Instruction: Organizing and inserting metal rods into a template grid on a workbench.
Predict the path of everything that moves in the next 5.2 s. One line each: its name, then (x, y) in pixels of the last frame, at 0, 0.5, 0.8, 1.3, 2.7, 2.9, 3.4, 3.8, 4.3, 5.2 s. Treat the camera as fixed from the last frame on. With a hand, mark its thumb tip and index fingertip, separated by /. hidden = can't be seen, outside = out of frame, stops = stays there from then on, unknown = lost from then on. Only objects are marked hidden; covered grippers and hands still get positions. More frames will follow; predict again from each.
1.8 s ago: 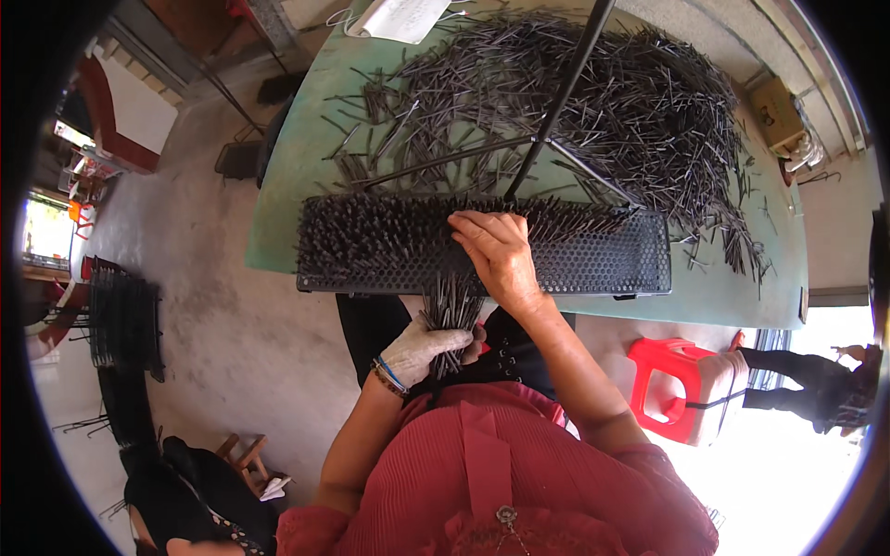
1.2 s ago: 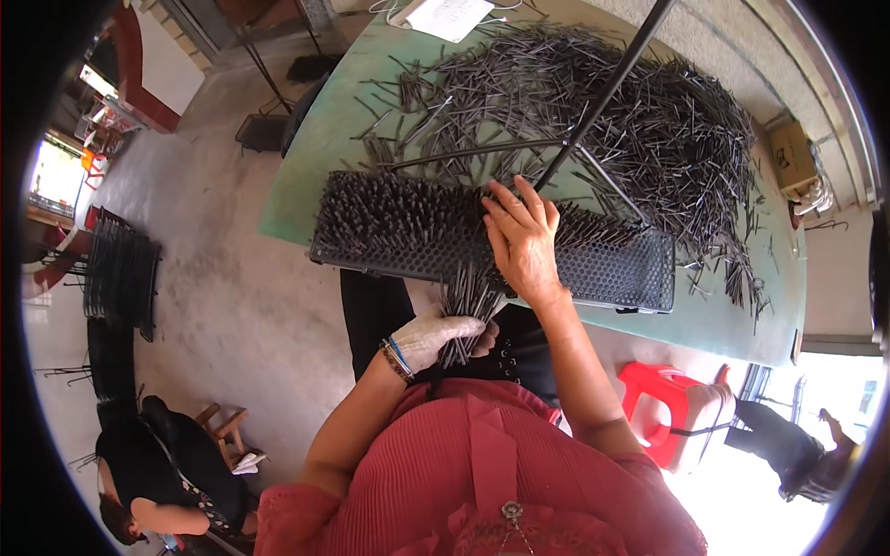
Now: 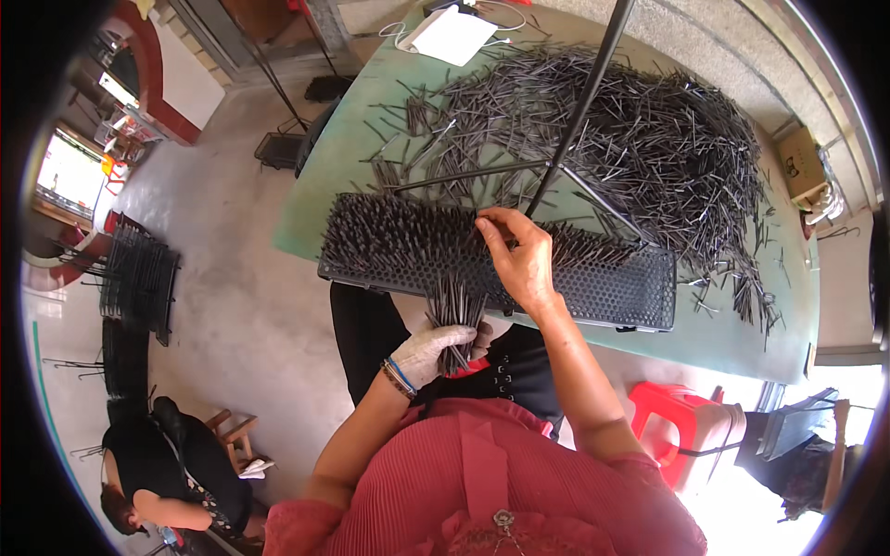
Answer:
right hand: (484, 224)/(486, 213) (467, 245)/(470, 233) (482, 243)/(483, 231) (470, 300)/(474, 298) (482, 265)/(484, 247) (478, 297)/(483, 294) (515, 241)/(516, 235) (511, 243)/(516, 232) (501, 250)/(505, 235) (480, 288)/(489, 281)

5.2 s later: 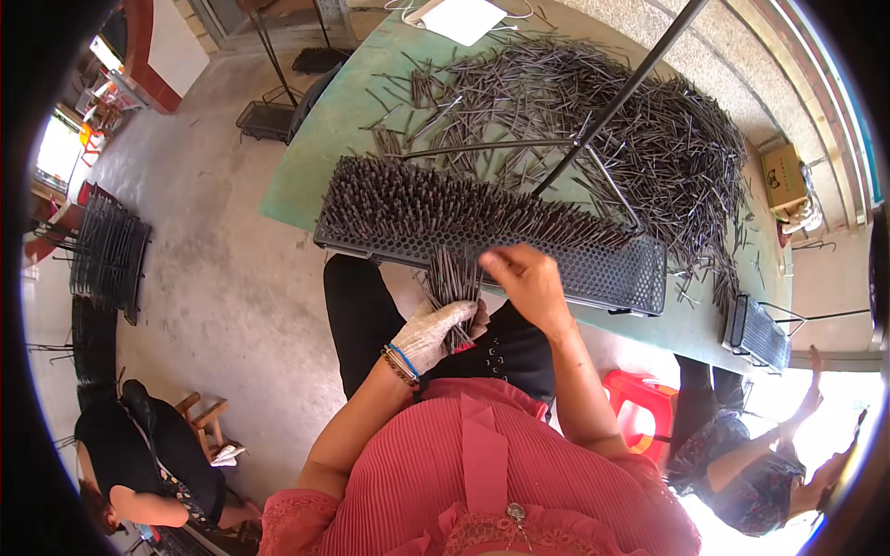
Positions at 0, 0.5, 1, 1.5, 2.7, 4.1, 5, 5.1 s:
bundle of dark metal rods: (453, 289) (444, 290) (446, 286) (445, 288) (449, 298) (429, 298) (420, 299) (420, 297)
small pinch of dark metal rods: hidden (474, 258) (489, 268) (486, 249) hidden hidden hidden hidden
left hand: (470, 305)/(476, 303) (465, 302)/(471, 300) (467, 300)/(471, 299) (462, 304)/(468, 302) (466, 319)/(465, 318) (447, 314)/(454, 310) (440, 312)/(448, 309) (440, 310)/(450, 305)
right hand: (487, 262)/(493, 256) (481, 225)/(482, 216) (494, 232)/(493, 224) (495, 225)/(492, 218) (477, 221)/(477, 209) (436, 219)/(442, 210) (444, 234)/(456, 219) (445, 258)/(454, 248)

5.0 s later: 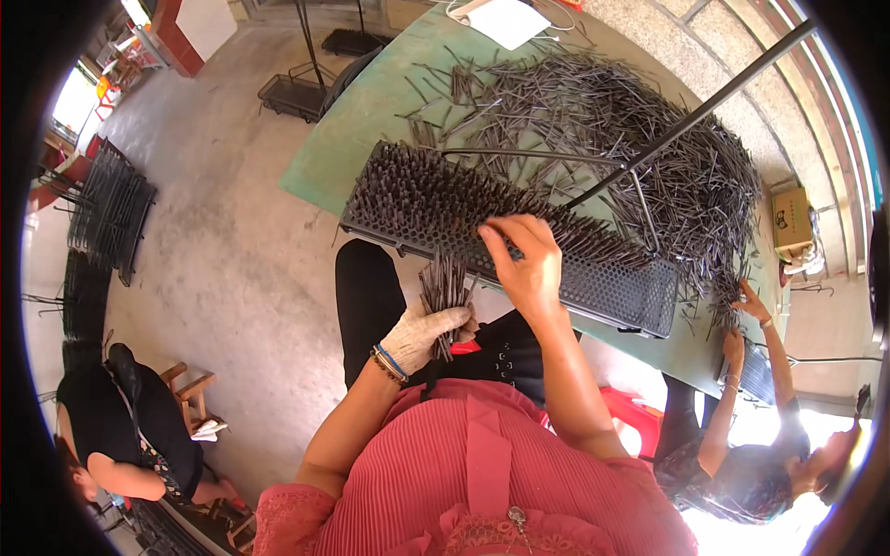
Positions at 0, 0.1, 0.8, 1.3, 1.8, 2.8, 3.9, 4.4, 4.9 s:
small pinch of dark metal rods: hidden hidden (485, 284) (500, 249) (501, 229) (495, 232) (490, 227) hidden hidden
right hand: (480, 234)/(493, 221) (477, 258)/(485, 249) (483, 268)/(483, 261) (521, 221)/(521, 218) (516, 213)/(527, 207) (510, 231)/(520, 223) (504, 230)/(514, 221) (489, 237)/(495, 224) (484, 244)/(489, 232)

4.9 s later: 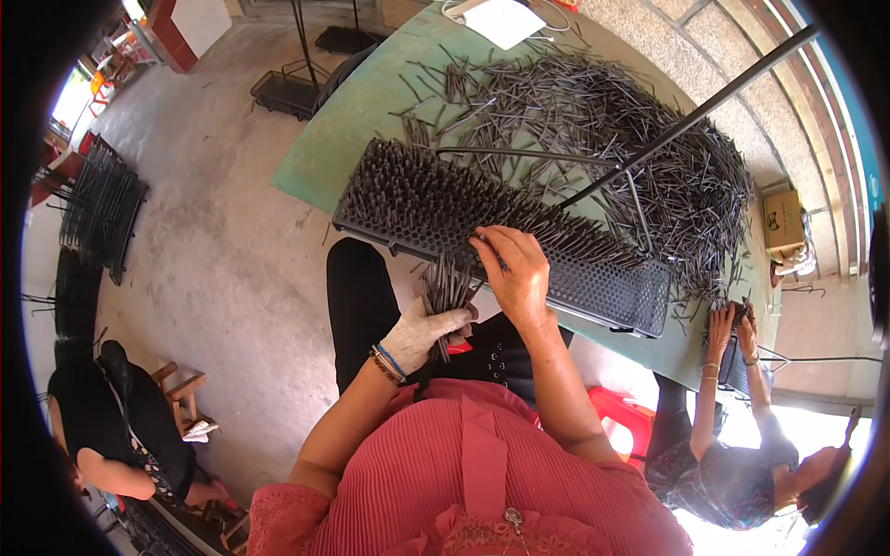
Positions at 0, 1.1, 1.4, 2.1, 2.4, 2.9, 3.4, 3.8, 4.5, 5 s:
bundle of dark metal rods: (446, 297) (445, 296) (444, 295) (441, 294) (441, 293) (437, 292) (428, 290) stops
left hand: (467, 312)/(472, 310) (465, 311)/(469, 309) (465, 311)/(470, 309) (461, 308)/(466, 304) (463, 310)/(464, 298) (457, 306)/(464, 301) (446, 298)/(454, 299) (446, 299)/(450, 299) (448, 302)/(452, 301) (448, 293)/(455, 292)
right hand: (477, 244)/(483, 232) (474, 239)/(484, 230) (488, 228)/(498, 222) (477, 232)/(482, 225) (485, 225)/(490, 220) (487, 221)/(491, 207) (456, 213)/(468, 187) (462, 216)/(476, 196) (468, 230)/(474, 219) (460, 267)/(462, 263)

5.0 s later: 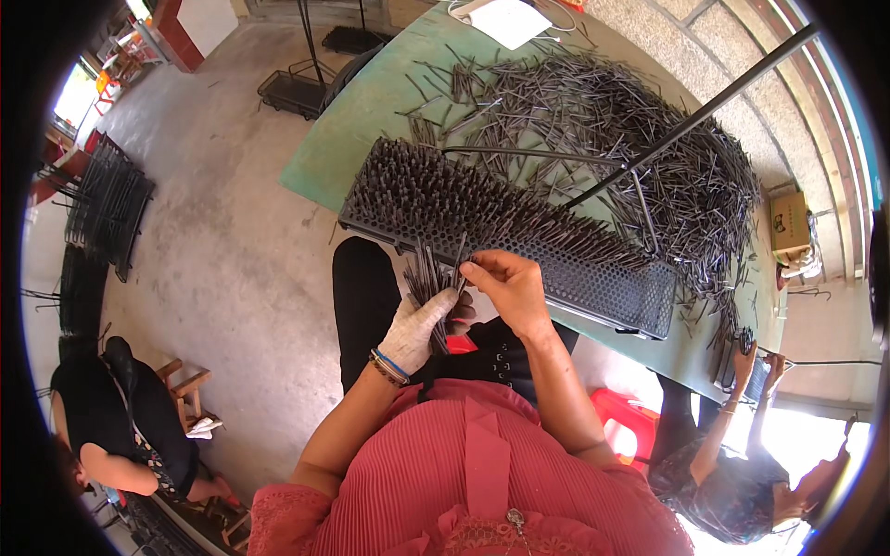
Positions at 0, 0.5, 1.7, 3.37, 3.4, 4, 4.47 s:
right hand: (465, 266)/(468, 263) (490, 248)/(487, 245) (466, 233)/(470, 221) (452, 268)/(456, 266) (454, 266)/(456, 265) (453, 216)/(461, 204) (445, 222)/(450, 205)

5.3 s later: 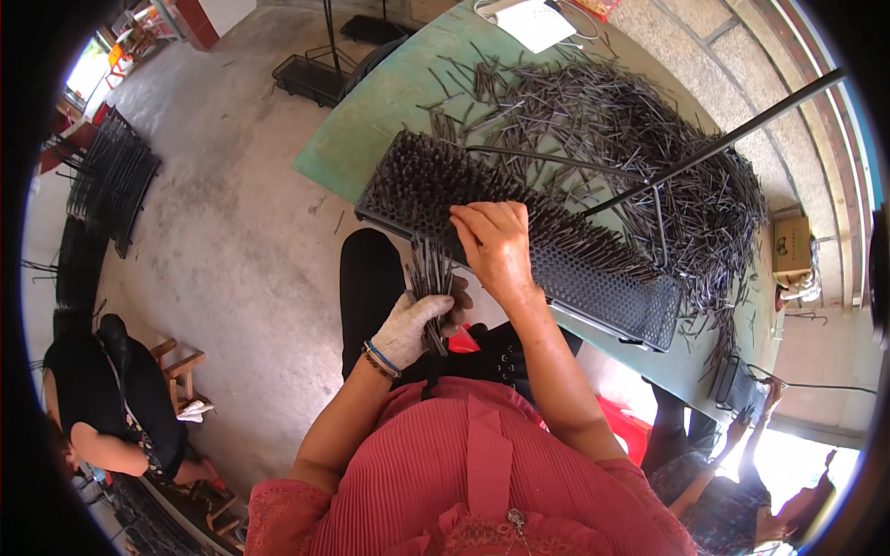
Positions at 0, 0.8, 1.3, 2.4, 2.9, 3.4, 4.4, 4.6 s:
thin dark metal rod: hidden (479, 272) (493, 212) hidden hidden hidden hidden hidden
small pinch of dark metal rods: hidden hidden hidden (471, 276) (493, 232) (489, 234) hidden hidden
left hand: (447, 300)/(461, 286) (467, 305)/(474, 303) (456, 300)/(463, 297) (465, 305)/(473, 300) (462, 304)/(467, 292) (456, 308)/(463, 298) (457, 298)/(465, 297) (456, 299)/(466, 297)
right hand: (460, 221)/(460, 209) (491, 253)/(489, 249) (496, 219)/(509, 197) (480, 259)/(477, 259) (523, 223)/(524, 218) (519, 229)/(524, 221) (490, 246)/(492, 233) (484, 251)/(491, 233)

